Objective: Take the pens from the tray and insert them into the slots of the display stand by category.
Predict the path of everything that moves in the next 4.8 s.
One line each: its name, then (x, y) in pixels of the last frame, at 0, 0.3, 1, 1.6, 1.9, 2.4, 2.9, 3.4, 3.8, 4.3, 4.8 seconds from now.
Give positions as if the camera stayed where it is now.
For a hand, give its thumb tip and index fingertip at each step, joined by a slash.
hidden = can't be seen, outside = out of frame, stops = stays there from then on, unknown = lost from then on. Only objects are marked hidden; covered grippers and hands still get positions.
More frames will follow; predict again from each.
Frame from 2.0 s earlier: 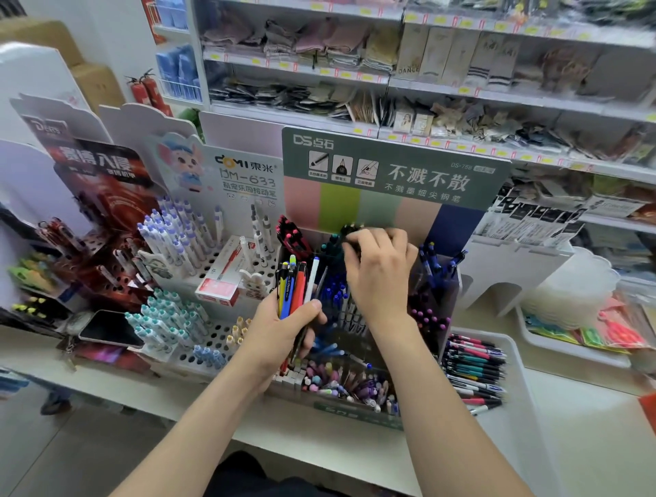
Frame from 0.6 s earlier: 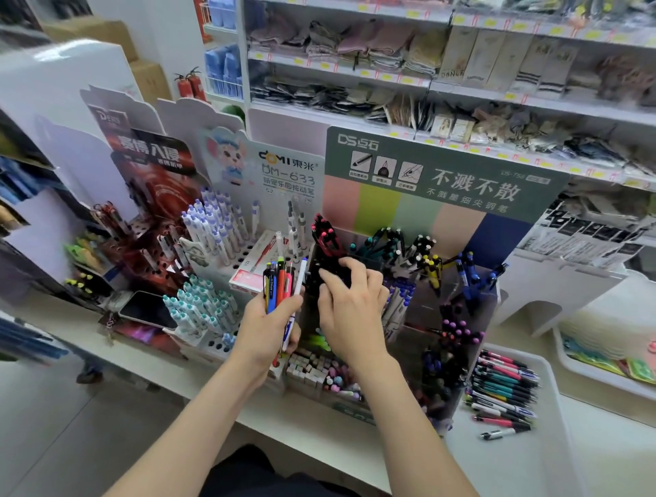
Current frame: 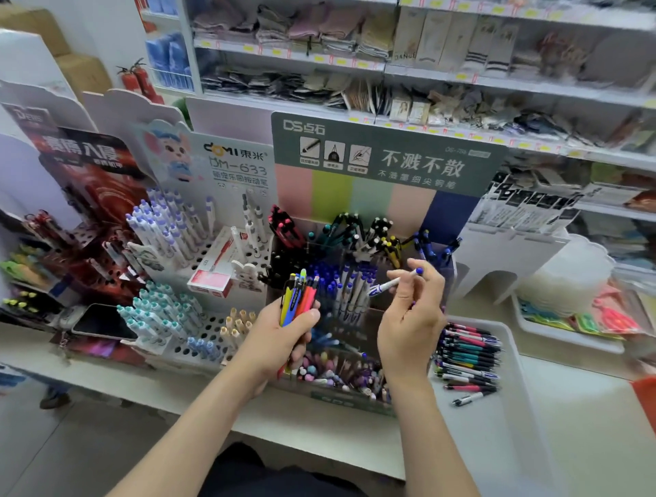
bunch of colorful pens: (296, 301) (311, 305) (308, 301) (309, 301) (309, 303) (298, 306) (295, 303) (269, 285) (274, 290) (331, 309) (328, 309)
white pen with blue top: (394, 282) (372, 290) (366, 286) hidden hidden hidden hidden hidden hidden hidden hidden
pink and black pen: (308, 300) (323, 305) (324, 306) (324, 307) (327, 309) (367, 300) (365, 260) (293, 221) hidden hidden hidden
red pen: hidden hidden hidden hidden hidden (304, 333) (310, 311) (284, 309) (285, 323) (411, 286) (401, 295)
lime green pen: (300, 285) (314, 290) (317, 287) (316, 288) (319, 290) (308, 294) (303, 286) (275, 268) (287, 275) (349, 300) (346, 316)
blue pen: (286, 303) (292, 299) (306, 290) (306, 290) (307, 293) (296, 303) (290, 297) (266, 279) (276, 285) (332, 307) (333, 305)
yellow and black pen: hidden hidden (296, 293) (295, 293) (296, 295) (288, 310) (281, 303) (256, 285) (261, 292) (320, 310) (319, 308)
left hand: (315, 312)/(318, 310) (319, 312)/(329, 313) (312, 310)/(321, 318) (312, 308)/(321, 318) (314, 312)/(328, 326) (306, 315)/(313, 318) (307, 301)/(314, 322) (282, 287)/(291, 291) (291, 296)/(299, 306) (345, 317)/(339, 319) (345, 310)/(345, 313)
right hand: (411, 278)/(412, 265) (381, 284)/(383, 266) (376, 272)/(373, 259) (369, 281)/(367, 274) (379, 280)/(379, 267) (392, 283)/(388, 275) (384, 261)/(389, 250) (301, 218)/(304, 216) (307, 261)/(306, 259) (431, 280)/(441, 269) (363, 291)/(361, 282)

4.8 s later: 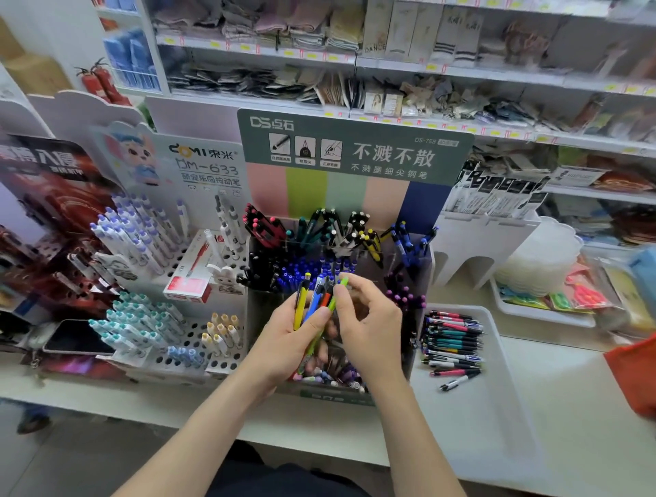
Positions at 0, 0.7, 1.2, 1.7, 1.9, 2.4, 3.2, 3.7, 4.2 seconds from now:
bunch of colorful pens: (310, 306) (230, 312) (267, 309) (289, 300) (303, 305) (299, 303) (318, 323) hidden hidden
red pen: (381, 287) (368, 300) (368, 300) hidden hidden hidden hidden hidden hidden
lime green pen: (328, 313) (267, 319) hidden hidden hidden hidden hidden hidden hidden
red pen: (324, 301) (246, 318) (276, 339) (363, 293) hidden hidden hidden hidden hidden
white pen with blue top: hidden hidden (279, 303) (303, 296) (313, 312) (337, 311) hidden hidden hidden
blue pen: (314, 302) (286, 305) (266, 307) (291, 296) (305, 302) (305, 301) (317, 334) (417, 265) (422, 241)
yellow and black pen: (300, 306) (222, 312) (258, 311) (282, 301) (294, 303) (292, 300) (317, 317) (313, 299) (348, 286)
left hand: (326, 307)/(327, 310) (242, 320)/(252, 328) (274, 320)/(282, 320) (297, 312)/(302, 315) (308, 323)/(306, 321) (303, 320)/(311, 314) (309, 332)/(324, 327) (312, 310)/(316, 302) (348, 293)/(351, 281)
right hand: (343, 286)/(340, 277) (278, 322)/(274, 310) (294, 301)/(289, 293) (376, 286)/(378, 273) (367, 295)/(371, 280) (364, 287)/(360, 280) (334, 316)/(328, 311) (429, 275)/(428, 263) (422, 250)/(429, 233)

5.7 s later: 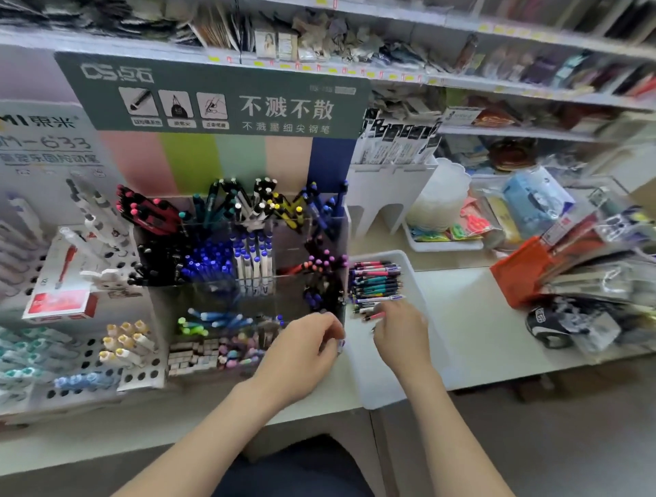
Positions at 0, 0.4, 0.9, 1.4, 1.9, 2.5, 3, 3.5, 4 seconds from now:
bunch of mostly black and white pens: hidden (377, 319) (377, 319) (376, 338) (406, 320) (403, 297) (348, 288) (279, 286) (211, 314)
white pen with blue top: hidden hidden hidden hidden hidden hidden (349, 262) (291, 261) (304, 286)
yellow and black pen: hidden hidden hidden hidden hidden hidden hidden (285, 271) (229, 299)
left hand: (332, 338)/(342, 338) (382, 358)/(378, 347) (356, 370)/(353, 359) (358, 371)/(356, 359) (377, 353)/(371, 341) (411, 284)/(398, 286) (365, 272)/(357, 272) (307, 276)/(300, 275) (241, 310)/(237, 308)
right hand: (387, 321)/(378, 311) (394, 332)/(382, 300) (393, 328)/(377, 305) (392, 335)/(383, 325) (400, 336)/(406, 326) (381, 322)/(406, 265) (351, 296)/(327, 300) (320, 272)/(301, 261) (333, 264)/(326, 256)

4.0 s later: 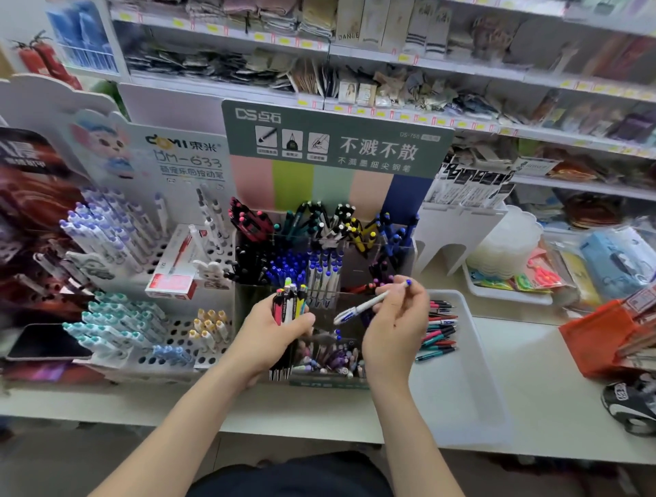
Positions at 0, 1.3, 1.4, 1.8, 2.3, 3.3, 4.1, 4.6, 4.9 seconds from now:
bunch of mostly black and white pens: (288, 313) (263, 278) (262, 275) (261, 261) (270, 275) (293, 272) (280, 289) (274, 311) (276, 314)
yellow and black pen: (300, 304) (276, 264) (277, 264) (276, 256) (294, 283) (369, 225) hidden hidden hidden
white pen with blue top: hidden hidden hidden hidden (286, 262) (306, 294) (310, 307) hidden hidden
lime green pen: hidden hidden hidden hidden hidden hidden (295, 272) (292, 292) (296, 295)
left hand: (310, 315)/(305, 314) (287, 264)/(286, 268) (284, 256)/(285, 265) (279, 242)/(284, 248) (299, 269)/(301, 268) (314, 259)/(313, 265) (301, 284)/(303, 282) (300, 309)/(291, 290) (300, 302)/(299, 288)
right hand: (399, 288)/(393, 279) (341, 207)/(343, 194) (315, 205)/(316, 196) (305, 226)/(303, 213) (308, 258)/(294, 259) (370, 230)/(373, 225) (339, 266)/(326, 270) (317, 326)/(319, 323) (317, 298)/(307, 297)

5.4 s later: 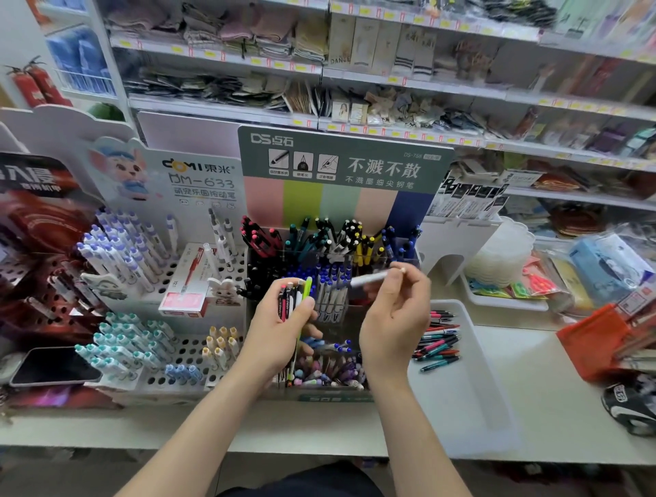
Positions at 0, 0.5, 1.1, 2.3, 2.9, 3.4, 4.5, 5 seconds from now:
bunch of mostly black and white pens: (292, 309) (288, 303) (289, 305) (253, 313) (270, 292) (273, 280) (264, 302) (301, 293)
white and black pen: (373, 278) (333, 246) hidden hidden hidden hidden hidden hidden
lime green pen: (306, 291) (302, 287) (326, 312) hidden hidden hidden hidden hidden
white and black pen: hidden hidden hidden (273, 296) (361, 238) hidden hidden hidden
yellow and black pen: hidden hidden hidden hidden (278, 312) (284, 289) (363, 276) (378, 237)
pink and black pen: hidden hidden hidden hidden hidden (263, 273) (256, 305) (312, 287)
left hand: (310, 299)/(307, 284) (307, 293)/(304, 278) (311, 306)/(306, 300) (271, 310)/(274, 317) (279, 283)/(289, 284) (282, 271)/(289, 280) (275, 292)/(282, 299) (312, 285)/(319, 291)
right hand: (398, 273)/(391, 267) (338, 247)/(341, 241) (361, 272)/(351, 273) (279, 299)/(273, 292) (373, 242)/(374, 234) (354, 222)/(355, 227) (386, 271)/(377, 263) (386, 243)/(381, 230)

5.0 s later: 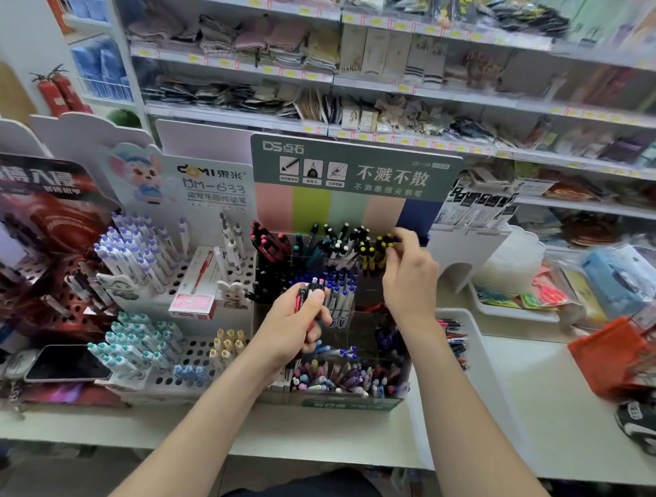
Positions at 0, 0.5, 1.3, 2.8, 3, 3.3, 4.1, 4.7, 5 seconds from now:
bunch of mostly black and white pens: (309, 298) (298, 302) (257, 306) (291, 293) (291, 294) hidden hidden hidden hidden
pink and black pen: (319, 292) (306, 318) (289, 230) hidden hidden hidden hidden hidden hidden
white and black pen: hidden hidden (263, 300) (357, 238) hidden hidden hidden hidden hidden
white and black pen: hidden hidden (255, 312) (297, 289) (296, 296) (306, 300) (365, 235) hidden hidden
pink and black pen: hidden hidden hidden (282, 291) (282, 285) (293, 286) (298, 282) (301, 297) (307, 284)
left hand: (319, 290)/(326, 297) (312, 291)/(316, 308) (259, 290)/(267, 289) (293, 288)/(305, 291) (288, 298)/(296, 294) (301, 292)/(311, 295) (303, 283)/(317, 282) (297, 293)/(314, 273) (301, 292)/(299, 283)
right hand: (393, 250)/(389, 237) (319, 290)/(311, 291) (293, 235)/(293, 229) (363, 233)/(366, 233) (373, 236)/(372, 230) (316, 274)/(311, 275) (379, 220)/(376, 221) (349, 239)/(346, 232) (310, 278)/(307, 266)

